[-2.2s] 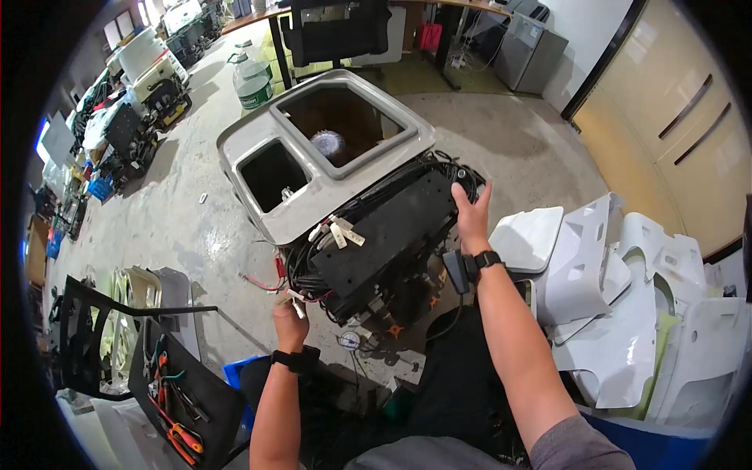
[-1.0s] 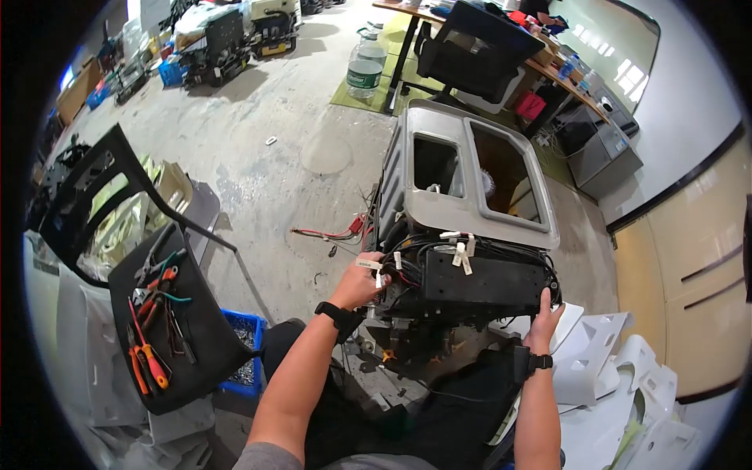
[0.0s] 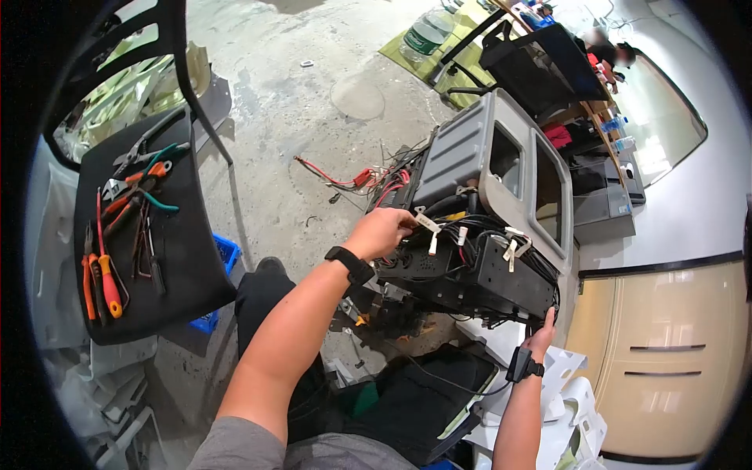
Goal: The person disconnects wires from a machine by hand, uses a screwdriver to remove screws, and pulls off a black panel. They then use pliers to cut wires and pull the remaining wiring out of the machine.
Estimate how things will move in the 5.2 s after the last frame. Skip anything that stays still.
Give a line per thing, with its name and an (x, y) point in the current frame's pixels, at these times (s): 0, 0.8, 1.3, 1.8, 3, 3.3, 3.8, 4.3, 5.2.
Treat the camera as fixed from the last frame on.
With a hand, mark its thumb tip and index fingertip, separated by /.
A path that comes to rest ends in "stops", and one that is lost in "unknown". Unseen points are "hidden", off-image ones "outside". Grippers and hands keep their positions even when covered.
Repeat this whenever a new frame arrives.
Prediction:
left hand: (408, 234)/(413, 223) (398, 244)/(397, 230) (401, 241)/(403, 228) (391, 239)/(391, 228) (476, 269)/(463, 233) (485, 324)/(489, 313) (499, 326)/(498, 314) (493, 330)/(488, 315) (501, 333)/(494, 319)
right hand: (552, 308)/(546, 307) (554, 309)/(547, 304) (554, 309)/(548, 307) (553, 308)/(547, 306) (542, 358)/(537, 353) (547, 361)/(550, 357) (500, 367)/(499, 361) (487, 377)/(484, 371) (476, 371)/(469, 365)

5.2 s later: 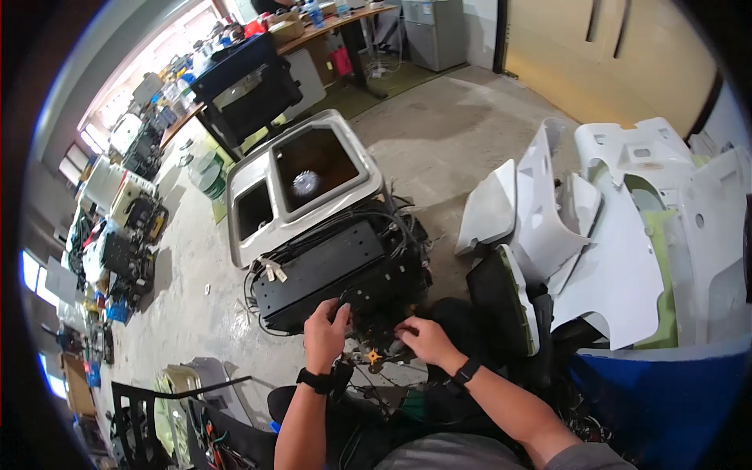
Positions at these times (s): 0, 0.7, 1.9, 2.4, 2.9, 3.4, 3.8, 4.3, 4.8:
teal-handled cutting pliers: (212, 441) (212, 441) (212, 441) (212, 441) (210, 441) (215, 434) (217, 433) (183, 407) (339, 361)
black cable bundle: (367, 276) (351, 289) hidden hidden hidden hidden hidden hidden (327, 297)
left hand: (346, 308)/(338, 303) (350, 322)/(339, 313) (195, 424)/(191, 413) (236, 468)/(235, 466) (220, 440)/(220, 439) (229, 427)/(225, 430) (228, 430)/(227, 430) (207, 423)/(205, 420) (335, 406)/(332, 403)
right hand: (400, 332)/(398, 330) (342, 306)/(345, 310) (374, 324)/(373, 321) (356, 353)/(357, 353) (325, 388)/(326, 385) (338, 385)/(339, 384) (359, 376)/(359, 374) (333, 382)/(335, 382) (353, 387)/(331, 376)

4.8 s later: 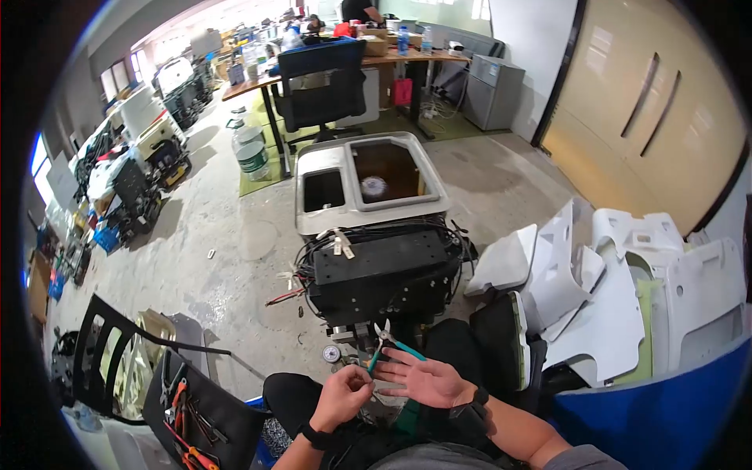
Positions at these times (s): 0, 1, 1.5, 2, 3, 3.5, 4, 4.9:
teal-handled cutting pliers: (387, 343) (431, 328) (415, 314) stops
black cable bundle: (411, 277) (439, 273) (427, 277) stops
left hand: (371, 386)/(368, 382) (398, 300)/(389, 290) (391, 303)/(383, 298) stops
right hand: (416, 359)/(383, 352) (429, 327)/(413, 333) (411, 313)/(396, 320) (414, 307)/(398, 317) (416, 303)/(408, 317) (408, 312)/(408, 328) (410, 315)/(408, 329) (416, 305)/(403, 317)

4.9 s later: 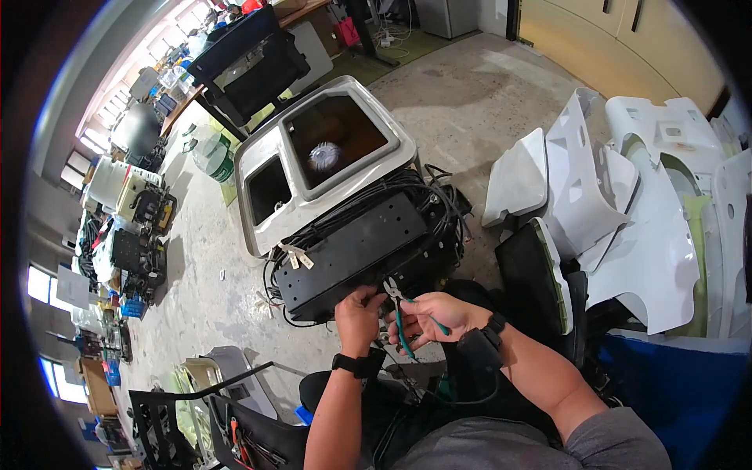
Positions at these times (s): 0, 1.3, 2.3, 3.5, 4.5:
teal-handled cutting pliers: (403, 310) (442, 310) (403, 307) (450, 317) (436, 286)
left hand: (381, 296)/(375, 292) (383, 294)/(373, 288) (382, 300)/(374, 284) (398, 287)/(386, 285) (405, 296)/(397, 289)
right hand: (404, 301)/(392, 319) (433, 317)/(435, 331) (401, 301)/(394, 318) (444, 325)/(435, 333) (434, 282)/(422, 299)

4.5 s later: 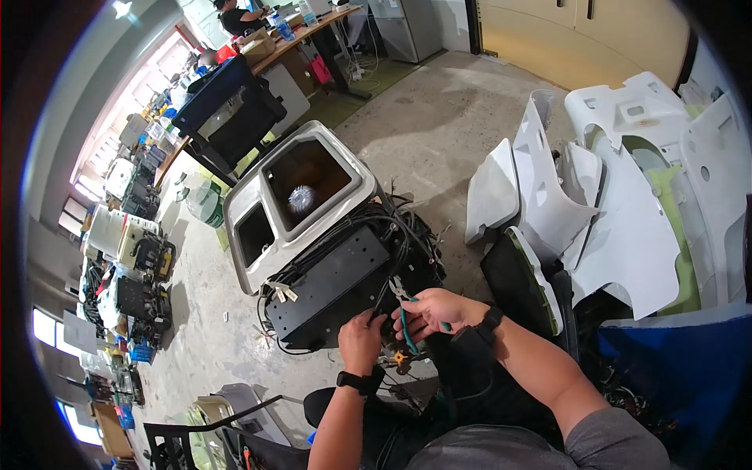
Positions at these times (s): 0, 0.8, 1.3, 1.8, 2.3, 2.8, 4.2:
teal-handled cutting pliers: (407, 305) (409, 303) (403, 308) (423, 317) (429, 319) (459, 313) (413, 328)
black cable bundle: (385, 287) (384, 288) (389, 285) (400, 287) (402, 281) (416, 276) (395, 297)
left hand: (382, 317)/(374, 312) (383, 316)/(374, 311) (385, 317)/(376, 313) (403, 324)/(391, 316) (403, 310)/(393, 299) (416, 309)/(411, 303) (289, 325)/(307, 325)
right hand: (403, 302)/(395, 319) (403, 297)/(401, 318) (397, 313)/(407, 328) (418, 325)/(413, 339) (424, 329)/(412, 331) (452, 326)/(443, 327) (398, 342)/(403, 341)

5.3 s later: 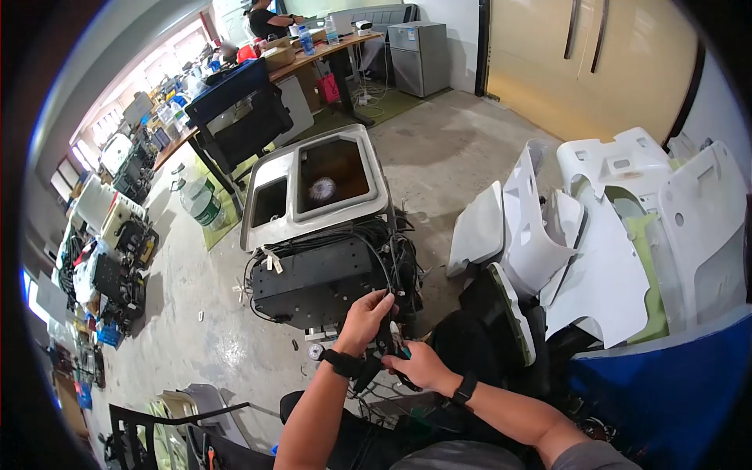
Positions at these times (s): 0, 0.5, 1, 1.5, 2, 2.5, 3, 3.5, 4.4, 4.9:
grey and black machine with open tank: (327, 244) (327, 246) (337, 254) (335, 252) (340, 261) (340, 270) (343, 278) (335, 288) (376, 256) (388, 265)
teal-handled cutting pliers: (399, 345) (432, 344) (442, 344) (434, 326) (431, 325) (415, 336) (412, 340) (417, 369) (392, 395) (355, 392)
black cable bundle: (389, 282) (383, 285) (366, 298) (362, 310) (352, 331) (345, 351) (347, 349) (339, 355) (348, 362) (348, 362)
left hand: (391, 294)/(397, 301) (377, 305)/(383, 315) (358, 323)/(365, 333) (354, 334)/(357, 342) (335, 358)/(337, 361) (327, 379)/(324, 360) (337, 377)/(330, 362) (319, 376)/(316, 358) (331, 371)/(340, 373) (293, 367)/(299, 364)
right hand: (386, 359)/(391, 357) (424, 347)/(422, 358) (434, 347)/(428, 356) (426, 331)/(421, 338) (423, 325)/(419, 328) (410, 332)/(403, 346) (407, 334)/(402, 347) (415, 355)/(408, 357) (384, 382)/(383, 386) (354, 377)/(355, 383)

